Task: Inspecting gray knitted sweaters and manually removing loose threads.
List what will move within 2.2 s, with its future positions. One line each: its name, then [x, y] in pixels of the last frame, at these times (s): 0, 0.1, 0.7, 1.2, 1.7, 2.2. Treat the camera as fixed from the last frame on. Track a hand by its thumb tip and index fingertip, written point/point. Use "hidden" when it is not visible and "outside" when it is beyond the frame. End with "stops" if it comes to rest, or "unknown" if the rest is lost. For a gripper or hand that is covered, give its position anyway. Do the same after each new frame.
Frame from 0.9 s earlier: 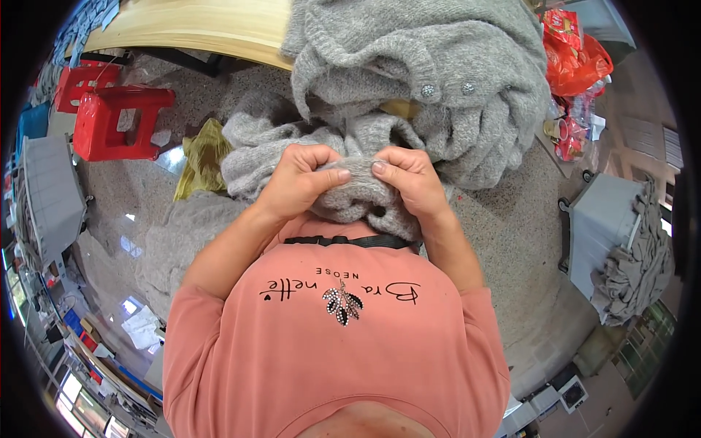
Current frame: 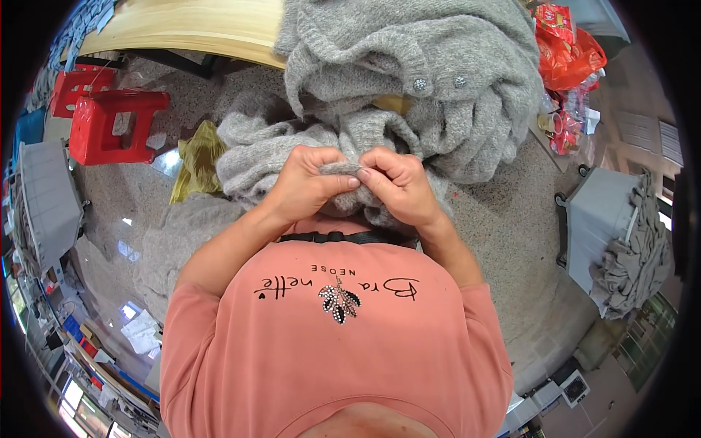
left hand: [357, 183]/[351, 181] [356, 184]/[352, 183] [354, 187]/[358, 183] [351, 180]/[344, 175] [337, 168]/[340, 160] [315, 140]/[313, 135]
right hand: [363, 175]/[362, 177] [362, 176]/[364, 176] [362, 166]/[361, 169] [366, 173]/[366, 173] [365, 169]/[371, 160] [408, 174]/[411, 160]

